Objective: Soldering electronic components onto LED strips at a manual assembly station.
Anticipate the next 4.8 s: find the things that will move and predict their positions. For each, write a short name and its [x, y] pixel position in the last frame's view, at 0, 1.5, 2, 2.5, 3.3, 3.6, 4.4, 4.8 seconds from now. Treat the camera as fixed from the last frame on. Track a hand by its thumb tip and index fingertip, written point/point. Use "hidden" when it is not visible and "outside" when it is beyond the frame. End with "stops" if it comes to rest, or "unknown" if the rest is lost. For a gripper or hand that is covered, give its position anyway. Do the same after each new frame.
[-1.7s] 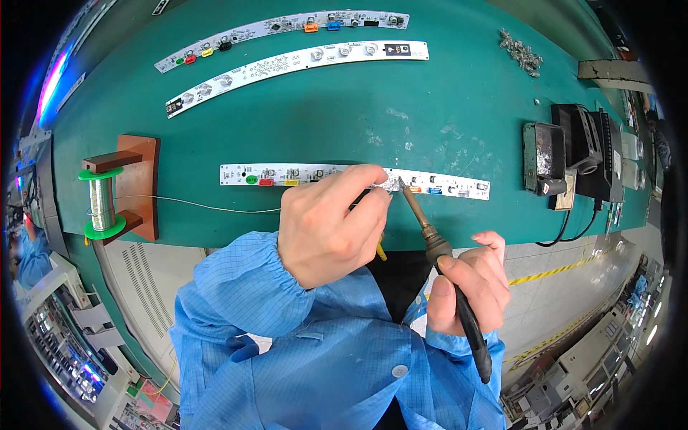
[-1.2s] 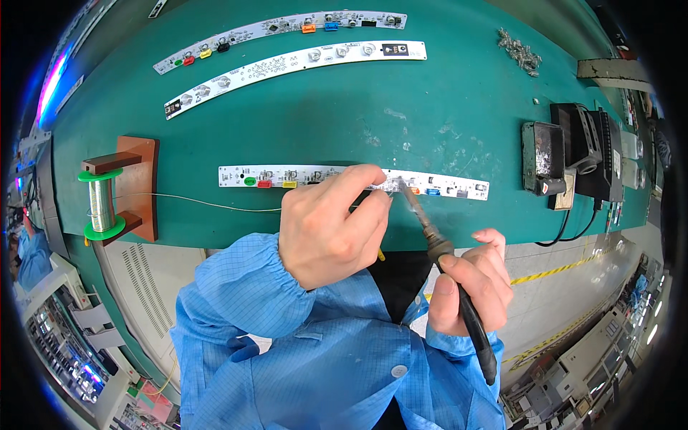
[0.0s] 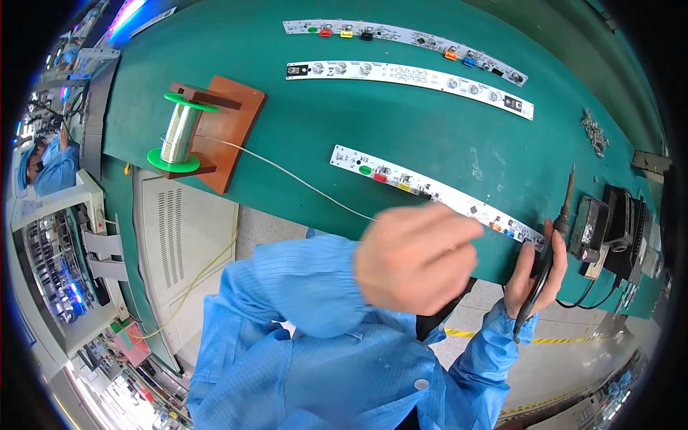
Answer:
soldering iron with black handle: [549, 249] [555, 264] [571, 271] [570, 269] [550, 251] [553, 254] [552, 296] [550, 289]
white LED strip board: [449, 197] [467, 208] outside hidden hidden hidden hidden hidden
white LED strip board: [417, 76] [417, 76] [417, 76] [440, 122] [424, 195] [428, 195] [438, 199] [437, 200]
thin solder wire: [306, 184] [370, 216] [370, 216] [370, 216] [314, 191] [322, 206] [353, 206] [353, 205]
left hand: [452, 251]/[460, 243] [317, 158]/[325, 138] [355, 26]/[352, 8] [376, 111]/[386, 96] [427, 240]/[448, 233] [434, 254]/[454, 253] [475, 254]/[481, 255] [476, 251]/[482, 252]
right hand: [533, 249]/[557, 230] [528, 256]/[561, 260] [539, 268]/[576, 267] [539, 264]/[575, 265] [520, 248]/[554, 239] [528, 254]/[556, 241] [558, 308]/[555, 292] [556, 298]/[552, 282]

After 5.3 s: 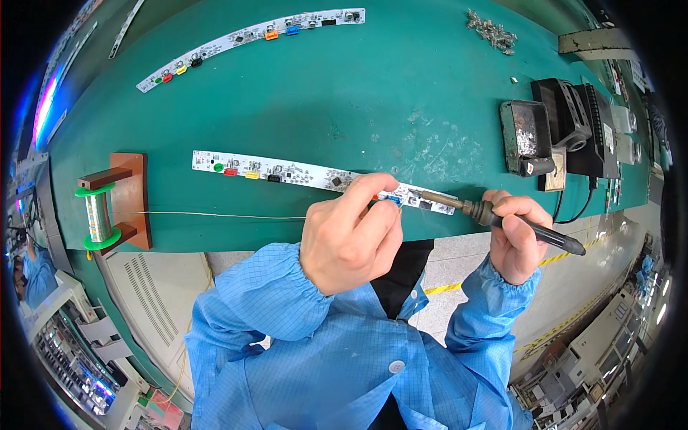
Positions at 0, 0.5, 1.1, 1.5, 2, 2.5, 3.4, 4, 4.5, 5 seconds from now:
soldering iron with black handle: [497, 218] [498, 219] [533, 201] [529, 198] [486, 209] [494, 206] [512, 187] [513, 191] [514, 190] [495, 186]
white LED strip board: [325, 178] [324, 177] [315, 174] [310, 174] [313, 176] [346, 176] [334, 185] [311, 176] outside hidden
white LED strip board: [244, 37] [244, 37] [244, 37] [244, 37] [244, 37] [244, 37] [244, 37] [244, 37] [233, 41] [332, 178]
thin solder wire: [247, 216] [247, 215] [239, 213] [228, 213] [264, 223] stops
left hand: [387, 212]/[389, 214] [386, 213]/[388, 213] [393, 218]/[392, 217] [398, 222]/[392, 217] [208, 178]/[205, 151] [196, 188]/[192, 165] [203, 217]/[196, 195] [170, 179]/[183, 175] [214, 49]/[212, 42] [316, 179]/[320, 173]
right hand: [511, 221]/[497, 206] [511, 226]/[497, 211] [526, 225]/[539, 199] [520, 220]/[534, 194] [466, 211]/[479, 187] [467, 202]/[491, 197] [486, 196]/[514, 177] [488, 202]/[516, 182] [489, 203]/[519, 182] [459, 195]/[495, 169]

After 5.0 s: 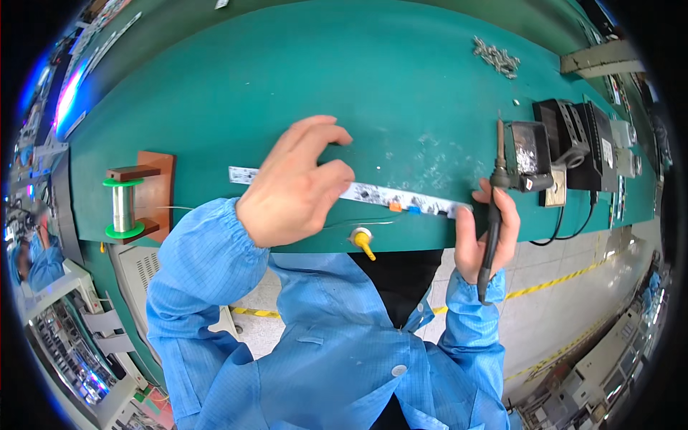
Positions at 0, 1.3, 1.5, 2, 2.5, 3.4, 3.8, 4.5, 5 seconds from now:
soldering iron with black handle: [497, 202] [504, 223] [506, 221] [506, 219] [528, 230] [493, 211] [525, 220] [505, 212] [502, 216]
white LED strip board: [350, 191] [356, 190] [356, 191] [355, 192] [353, 192] [351, 190] [375, 193] [360, 198] [357, 196]
thin solder wire: [188, 207] [284, 217] [284, 217] [281, 218] [282, 221] [282, 229] stops
left hand: [337, 190]/[341, 185] [409, 219]/[407, 220] [411, 218]/[410, 219] [411, 218]/[413, 219] [408, 231]/[409, 229] [242, 186]/[244, 166] [250, 198]/[250, 176] [221, 193]/[222, 183] [224, 186]/[225, 177]
right hand: [464, 211]/[497, 186] [511, 224]/[504, 212] [511, 220]/[506, 209] [511, 218]/[505, 209] [538, 241]/[530, 223] [474, 219]/[488, 197] [496, 221]/[526, 217] [467, 228]/[508, 210] [464, 230]/[503, 218]

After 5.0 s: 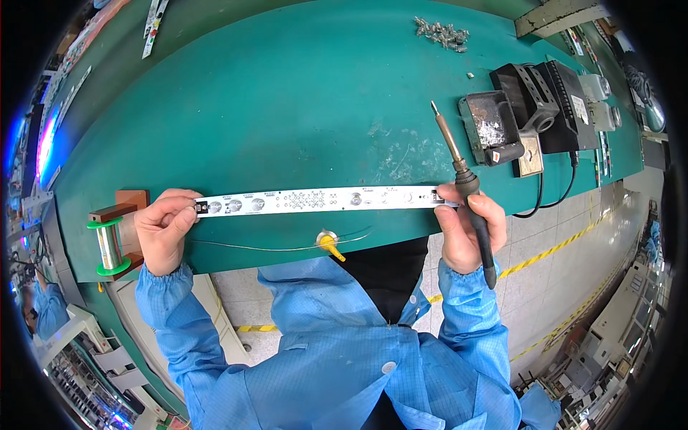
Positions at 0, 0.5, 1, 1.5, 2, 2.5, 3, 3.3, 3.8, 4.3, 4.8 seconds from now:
soldering iron with black handle: [470, 193] [469, 190] [479, 180] [476, 180] [476, 183] [477, 170] [478, 180] [483, 190] [537, 184] [521, 184] [524, 187]
white LED strip board: [325, 199] [326, 195] [342, 190] outside stops
left hand: [193, 210]/[193, 202] [194, 204]/[195, 197] [202, 226]/[203, 208] [231, 73]/[232, 62] [316, 120]/[327, 111] [320, 127]/[330, 135] [323, 130]/[333, 140] [313, 133]/[322, 140] [309, 133]/[317, 136] [305, 135]/[313, 138] [315, 138]/[323, 140]
right hand: [434, 215]/[469, 195] [433, 209]/[465, 193] [458, 190]/[478, 165] [456, 184]/[476, 157] [459, 174]/[476, 150] [452, 175]/[473, 155] [454, 178]/[480, 158] [473, 184]/[480, 157] [537, 181]/[542, 162] [520, 173]/[529, 158] [522, 180]/[528, 165]

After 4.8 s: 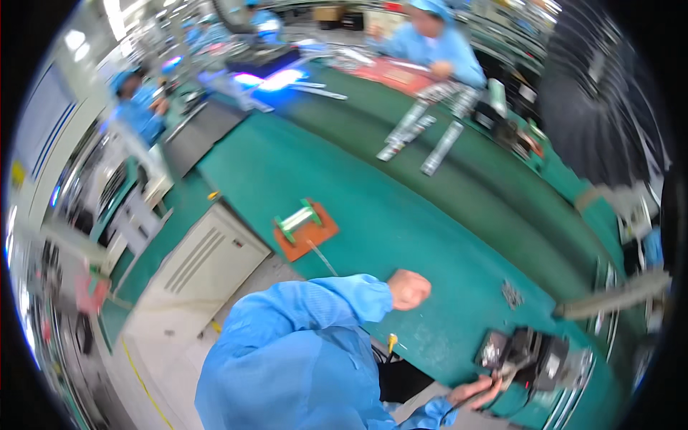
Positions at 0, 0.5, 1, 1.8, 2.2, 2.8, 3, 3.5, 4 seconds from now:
soldering iron with black handle: [489, 387] [489, 380] [509, 403] [509, 373] [509, 371] [510, 377] stops
left hand: [417, 292]/[419, 296] [422, 278]/[426, 288] [452, 298]/[456, 308] [402, 299]/[406, 310] [413, 299]/[414, 310] [491, 317]/[488, 328] [573, 298]/[581, 282] [631, 279]/[631, 257] [626, 282]/[634, 264]
right hand: [490, 380]/[500, 376] [476, 376]/[489, 371] [512, 399]/[510, 398] [515, 357]/[518, 352] [513, 354]/[517, 349] [479, 376]/[488, 365] outside/[500, 429] [581, 396]/[586, 394] [588, 317]/[595, 303]

